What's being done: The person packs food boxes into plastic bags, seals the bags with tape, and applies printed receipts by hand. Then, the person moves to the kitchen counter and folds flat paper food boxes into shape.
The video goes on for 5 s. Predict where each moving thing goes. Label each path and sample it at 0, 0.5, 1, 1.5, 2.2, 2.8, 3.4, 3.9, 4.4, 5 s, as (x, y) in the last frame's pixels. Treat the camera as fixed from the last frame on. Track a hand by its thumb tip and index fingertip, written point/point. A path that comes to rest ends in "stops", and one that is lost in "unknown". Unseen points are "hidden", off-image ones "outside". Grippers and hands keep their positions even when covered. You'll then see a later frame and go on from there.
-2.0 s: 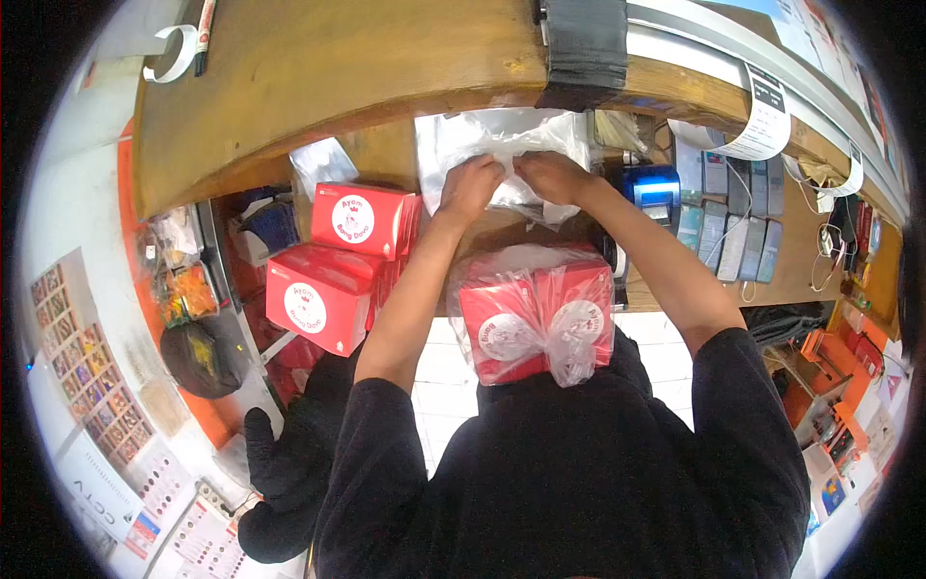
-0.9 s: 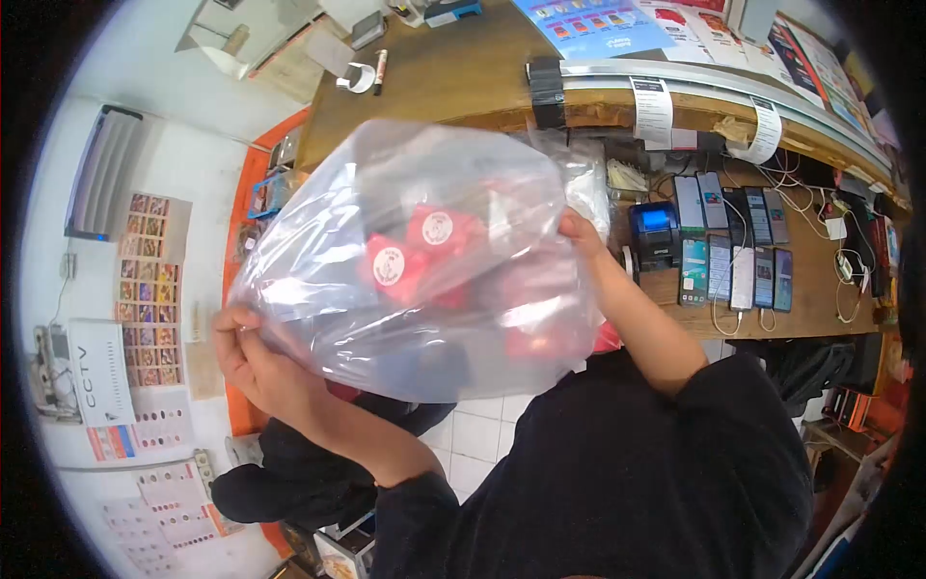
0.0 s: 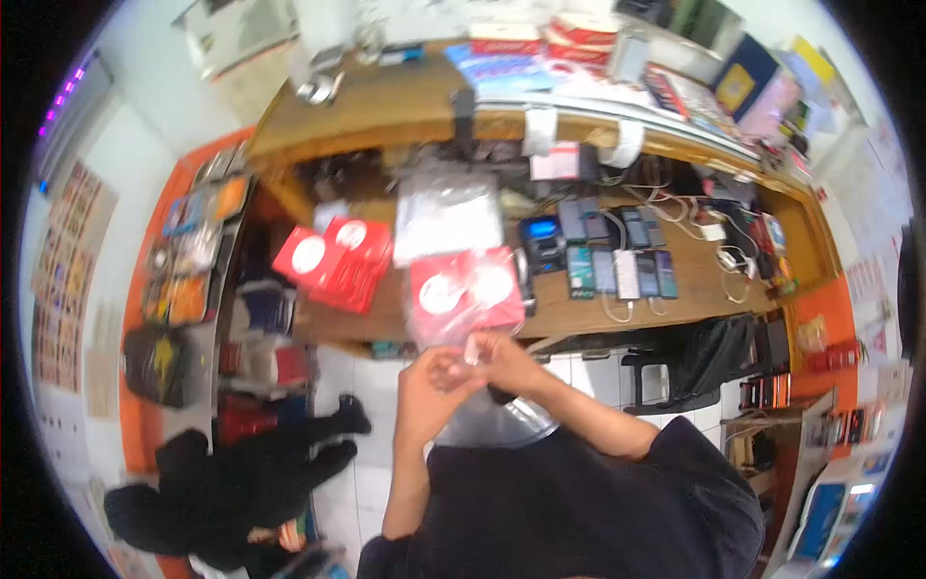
tied clear bag of red food boxes: (464, 295) (464, 295) (464, 295) (464, 295) (464, 295) (463, 296) (455, 195) (411, 67) (403, 73) (403, 73)
large clear plastic bag: (485, 405) (461, 370) (459, 393) (460, 399) (419, 426) (415, 408) (400, 380) (401, 360) (380, 355) (345, 365)
red food box with receipt: (307, 256) (307, 256) (307, 256) (307, 256) (307, 256) (307, 256) (307, 256) (307, 256) (307, 256) (375, 196)
left hand: (477, 378)/(461, 359) (350, 412)/(349, 399) (439, 394)/(423, 378) (424, 394)/(385, 349) (354, 475)/(351, 458) (372, 461)/(356, 425) (379, 432)/(358, 401) (388, 403)/(361, 370) (367, 394)/(343, 365) (329, 405)/(311, 375)
right hand: (454, 370)/(462, 365) (571, 331)/(567, 325) (495, 386)/(491, 359) (509, 350)/(502, 333) (468, 419)/(463, 411) (464, 290)/(474, 275) (447, 37)/(466, 66) outside (333, 114)/(346, 82) (364, 208)/(372, 169)

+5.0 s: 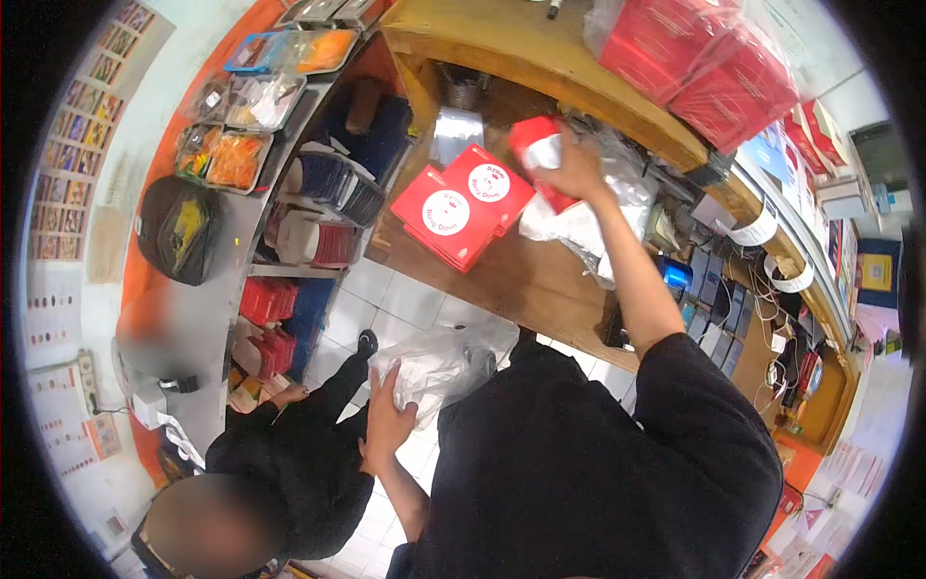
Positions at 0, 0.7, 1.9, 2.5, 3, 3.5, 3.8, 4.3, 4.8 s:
large clear plastic bag: (441, 365) (439, 342) (587, 326) (563, 314) (549, 323) (563, 314) (535, 319) (523, 329) (570, 309)
red food box with receipt: (547, 159) (570, 166) stops
red food box: (441, 213) (445, 212) (571, 305) (593, 293) (591, 296) (589, 299) (571, 305) hidden hidden
red food box: hidden hidden (484, 233) (452, 224) (609, 326) (532, 307) (533, 301) stops
red food box: (491, 182) (491, 182) (491, 182) (491, 182) (491, 182) (491, 182) (481, 180) (537, 290) (584, 302)
left hand: (411, 406)/(397, 362) (412, 399)/(386, 334) (538, 366)/(534, 301) (502, 370)/(503, 326) (521, 350)/(514, 284) (516, 356)/(507, 287) (500, 359)/(496, 306) (500, 342)/(482, 271) (518, 351)/(514, 284)
right hand: (532, 174)/(558, 124) (439, 234)/(445, 173) (555, 306)/(571, 296) (438, 250)/(440, 196) (591, 313)/(587, 268) (513, 307)/(535, 278) (473, 208)/(481, 160) (540, 315)/(529, 231) (558, 303)/(592, 281)

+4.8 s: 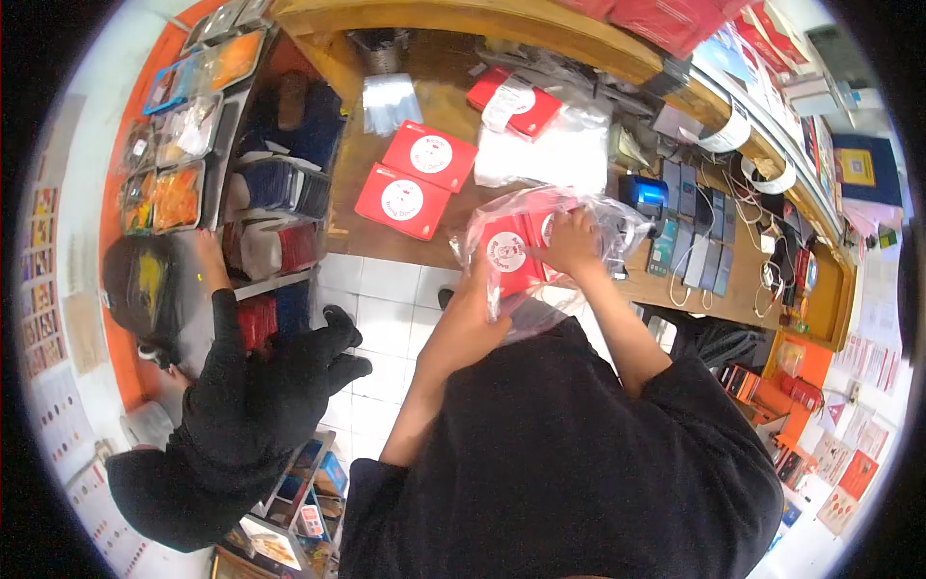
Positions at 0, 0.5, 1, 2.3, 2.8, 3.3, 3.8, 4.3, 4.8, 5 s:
large clear plastic bag: (547, 253) (516, 263) (521, 262) (545, 259) (546, 249) (547, 256) (529, 264) (535, 270) (533, 250) (535, 254)
red food box with receipt: (514, 103) (514, 103) (514, 103) (514, 103) (514, 103) (514, 103) (509, 101) (526, 206) (487, 228) (485, 234)
red food box: (506, 255) (459, 260) (466, 265) (482, 287) hidden hidden hidden hidden hidden hidden
red food box: (561, 239) (534, 246) (539, 248) hidden hidden hidden hidden hidden hidden hidden
red food box: (430, 153) (423, 155) (420, 147) (549, 237) (562, 232) (568, 232) (569, 241) (569, 272) (571, 241) (569, 242)
red food box: (402, 201) (402, 201) (402, 201) (399, 200) (476, 232) (513, 249) (516, 237) (513, 259) hidden hidden
left hand: (502, 311)/(479, 241) (483, 339)/(458, 279) (483, 337)/(455, 282) (486, 349)/(465, 289) (462, 301)/(431, 232) (499, 309)/(472, 244) (502, 315)/(476, 251) (500, 297)/(471, 232) (493, 313)/(474, 246) (494, 311)/(475, 249)
right hand: (533, 247)/(564, 216) (430, 180)/(414, 144) (440, 175)/(413, 127) (380, 229)/(386, 171) (481, 284)/(501, 189) (539, 248)/(560, 220) (507, 119)/(523, 64) (557, 243)/(553, 154) (498, 262)/(516, 220) (491, 270)/(513, 224)

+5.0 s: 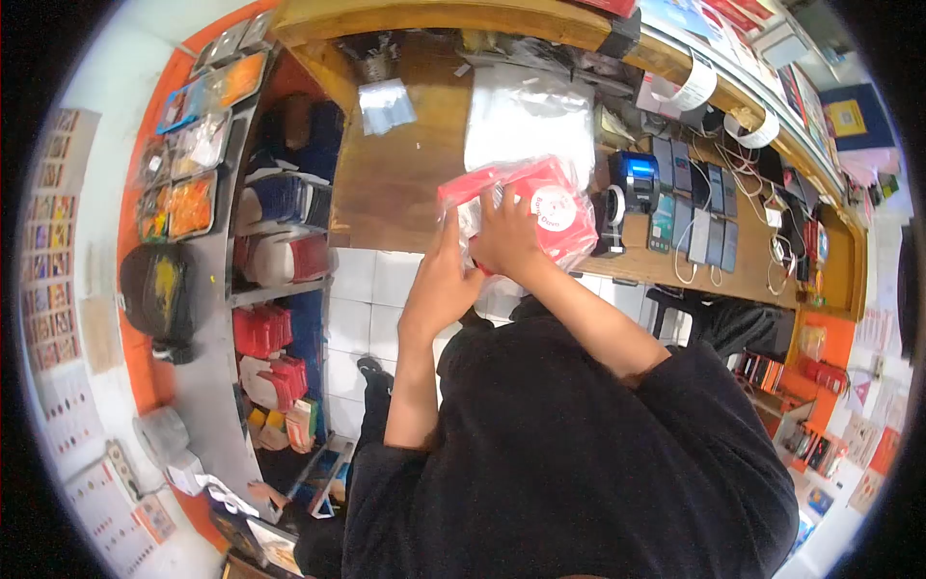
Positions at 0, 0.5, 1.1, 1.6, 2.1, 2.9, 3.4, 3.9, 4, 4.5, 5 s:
large clear plastic bag: (521, 224) (532, 216) (543, 201) stops
red food box with receipt: (475, 214) (502, 222) (496, 210) stops
crumpled clear plastic bag: hidden hidden (564, 104) (571, 119) (582, 105) (612, 156) (600, 161) (609, 154) (611, 149) (627, 169) (639, 179)
left hand: (472, 265)/(449, 206) (462, 215)/(475, 190) (522, 104)/(514, 105) (550, 86)/(550, 85) (570, 91)/(566, 81) (540, 76)/(534, 66) (543, 108)/(534, 82) (548, 86)/(540, 74) (553, 80)/(542, 72) (556, 119)/(574, 111) (556, 81)/(554, 75)
right hand: (476, 238)/(494, 193) (654, 241)/(655, 236) (645, 150)/(640, 149) (619, 152)/(616, 147) (609, 119)/(609, 118) (655, 173)/(654, 169) (643, 172)/(643, 171) (647, 170)/(645, 162) (648, 157)/(645, 145) (647, 170)/(640, 158) (661, 182)/(658, 177)

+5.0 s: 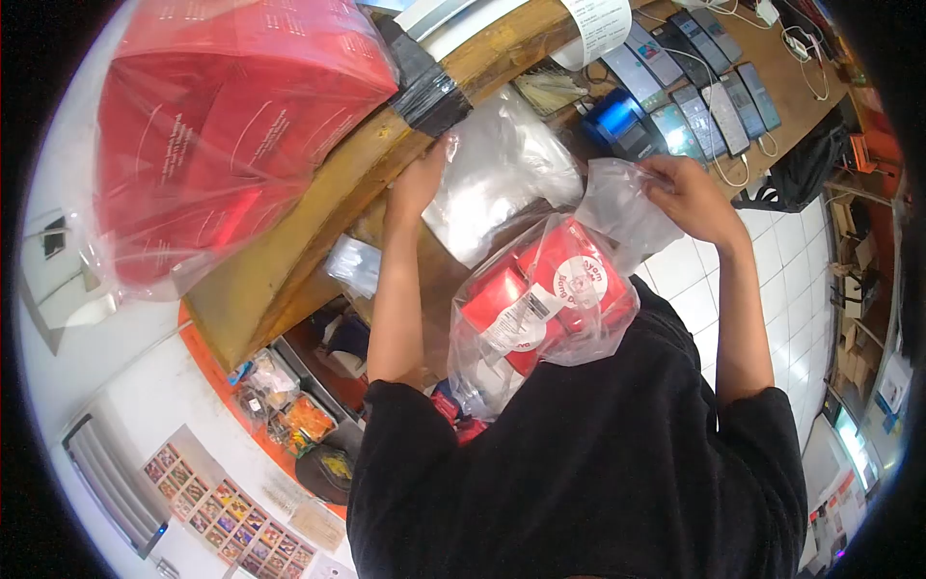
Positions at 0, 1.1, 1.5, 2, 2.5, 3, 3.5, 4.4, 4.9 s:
large clear plastic bag: (541, 307) (541, 307) (541, 307) (541, 307) (541, 307) (541, 307) (535, 332) (544, 383) (548, 317)
crumpled clear plastic bag: (625, 207) (648, 161) (652, 183) (644, 186) (623, 176) (445, 312) (466, 342) hidden hidden
left hand: (445, 146)/(438, 134) (484, 172)/(484, 156) (487, 169)/(471, 154) (448, 172)/(445, 171) (383, 229)/(382, 222) (494, 386)/(427, 355) (460, 438)/(405, 414) (494, 448)/(402, 414) (540, 334)/(513, 315)
right hand: (653, 187)/(646, 174) (672, 158)/(669, 149) (677, 182)/(680, 159) (679, 185)/(664, 170) (671, 172)/(654, 156) (460, 350)/(450, 304) (471, 292)/(456, 285) (694, 368)/(640, 299) (563, 323)/(543, 316)

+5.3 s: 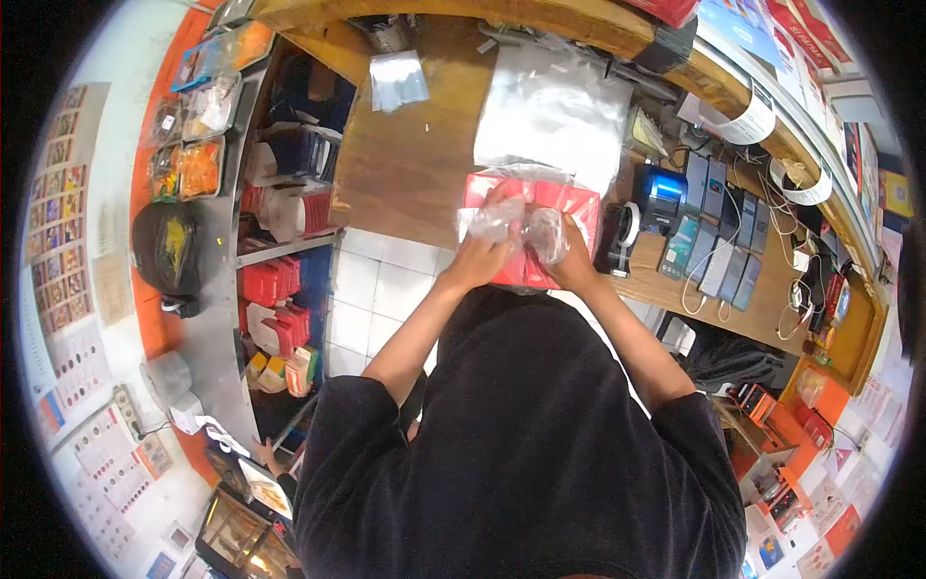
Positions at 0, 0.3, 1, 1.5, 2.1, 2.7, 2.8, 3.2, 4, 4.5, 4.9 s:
large clear plastic bag: (528, 229) (531, 228) (540, 223) (541, 217) (542, 224) (566, 239) (563, 237) (549, 235) (540, 234) (538, 230) (552, 230)
red food box with receipt: (492, 224) (495, 224) (496, 223) (494, 217) (491, 214) (511, 211) stops
red food box: (567, 229) (568, 224) (570, 225) (566, 232) (561, 237) (590, 248) (588, 245) (579, 237) (571, 229) (571, 229) (579, 230)
left hand: (521, 234)/(520, 202) (536, 272)/(521, 201) (557, 221)/(540, 183) (565, 233)/(553, 228) (545, 224)/(545, 215) (540, 252)/(542, 239) (538, 248)/(541, 237) (517, 253)/(520, 242) (516, 256)/(535, 238) (531, 262)/(543, 239) (530, 256)/(550, 237)
right hand: (531, 243)/(524, 227) (533, 239)/(528, 218) (550, 281)/(541, 270) (638, 125)/(639, 125) (672, 134)/(676, 129) (557, 228)/(559, 232) (550, 240)/(550, 241) (549, 247)/(537, 237) (562, 241)/(563, 235) (562, 270)/(561, 258) (568, 274)/(566, 260)

